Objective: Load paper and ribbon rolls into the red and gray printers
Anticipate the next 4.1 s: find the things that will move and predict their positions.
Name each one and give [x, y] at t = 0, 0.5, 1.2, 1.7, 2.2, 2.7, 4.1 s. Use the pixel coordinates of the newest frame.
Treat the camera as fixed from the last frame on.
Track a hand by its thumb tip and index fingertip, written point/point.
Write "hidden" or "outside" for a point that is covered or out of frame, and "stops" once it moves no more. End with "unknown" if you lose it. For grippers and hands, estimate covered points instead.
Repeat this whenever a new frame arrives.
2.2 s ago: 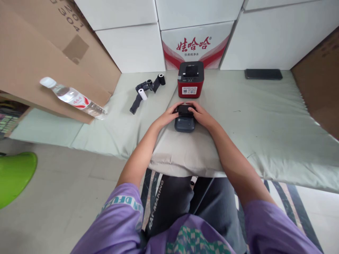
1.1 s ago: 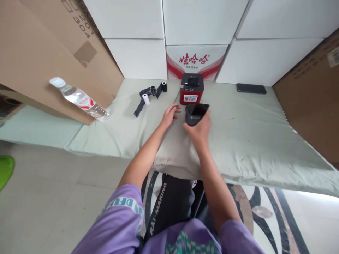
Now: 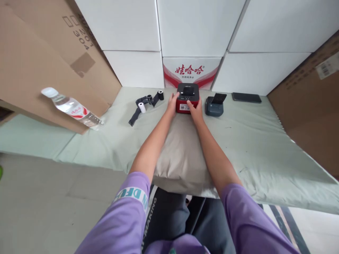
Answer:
red and black printer: [188, 98] [186, 116] [186, 121] [186, 120] [185, 122] [185, 121] [185, 119]
left hand: [179, 92]/[179, 90] [177, 117]/[180, 108] [167, 123]/[173, 119] [168, 128]/[175, 124] [170, 126]/[173, 128] [181, 140]/[179, 118] [177, 119]/[182, 118]
right hand: [186, 100]/[196, 94] [182, 127]/[195, 111] [144, 184]/[140, 182] [139, 183]/[137, 180] [138, 181]/[138, 179] [139, 194]/[141, 191] [140, 187]/[142, 188]

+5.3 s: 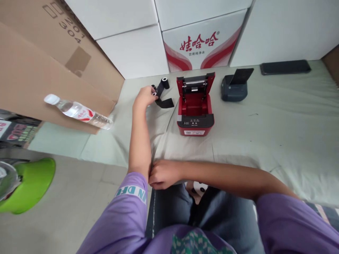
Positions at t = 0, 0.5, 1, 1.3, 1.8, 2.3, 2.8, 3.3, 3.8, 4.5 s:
white roll with dark ribbon: hidden hidden hidden [143, 98] [160, 67] [191, 86] [200, 109] [195, 110] [195, 112] [198, 116]
right hand: [151, 185]/[156, 185] [150, 185]/[156, 185] [151, 185]/[155, 185] [151, 185]/[156, 185] [151, 186]/[157, 185] [151, 186]/[157, 186] [151, 185]/[156, 186] [152, 185]/[156, 186] [152, 185]/[154, 187] [209, 65]/[199, 77]

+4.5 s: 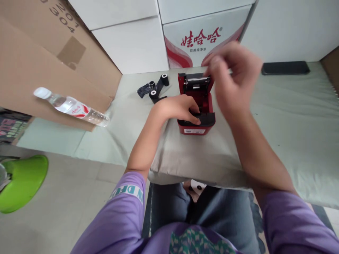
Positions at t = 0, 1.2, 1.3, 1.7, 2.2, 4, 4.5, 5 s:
red and black printer: [197, 113] [195, 117] [195, 117] [196, 111] [195, 111] [205, 75] [198, 79] [200, 81]
white roll with dark ribbon: [198, 114] [200, 107] [200, 107] [196, 106] [196, 106] hidden hidden hidden
left hand: [197, 117]/[195, 116] [200, 101]/[201, 106] [201, 101]/[202, 106] [186, 107]/[190, 84] [187, 112]/[191, 89] [188, 82]/[192, 69] [195, 88]/[185, 69] [193, 94]/[185, 73]
right hand: [213, 60]/[203, 73] [206, 90]/[200, 85] [204, 93]/[199, 86] [201, 105]/[199, 98] [199, 108]/[198, 100] [213, 67]/[212, 61] [194, 90]/[203, 69] [198, 90]/[208, 69]

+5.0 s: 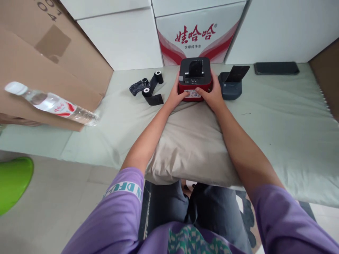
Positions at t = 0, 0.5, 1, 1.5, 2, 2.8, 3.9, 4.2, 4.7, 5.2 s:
small gray printer: [230, 85] [231, 85] [230, 83] [229, 81] [218, 104] [194, 118] [197, 120] stops
left hand: [189, 93]/[180, 70] [188, 101]/[179, 91] [189, 102]/[179, 89] [188, 102]/[180, 89] [186, 99]/[178, 95] [185, 94]/[181, 103] [186, 113]/[189, 103] stops
right hand: [193, 88]/[204, 67] [231, 84]/[252, 68] [219, 89]/[246, 73] [218, 88]/[244, 73] [206, 110]/[237, 84] [184, 127]/[211, 97] [197, 114]/[210, 95] [198, 113]/[211, 95] [201, 111]/[209, 94] [215, 102]/[209, 94]

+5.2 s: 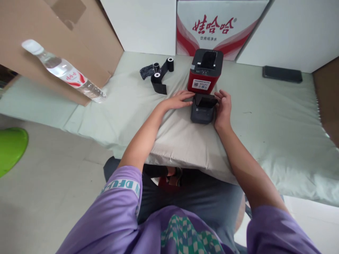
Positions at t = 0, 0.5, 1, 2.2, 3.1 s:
left hand: [192, 102]/[196, 95] [196, 105]/[196, 96] [196, 97]/[194, 102] [196, 90]/[195, 97] [197, 94]/[188, 100]
right hand: [222, 95]/[216, 89] [205, 106]/[210, 90] [218, 95]/[214, 101] [205, 110]/[208, 93] [200, 110]/[203, 108]

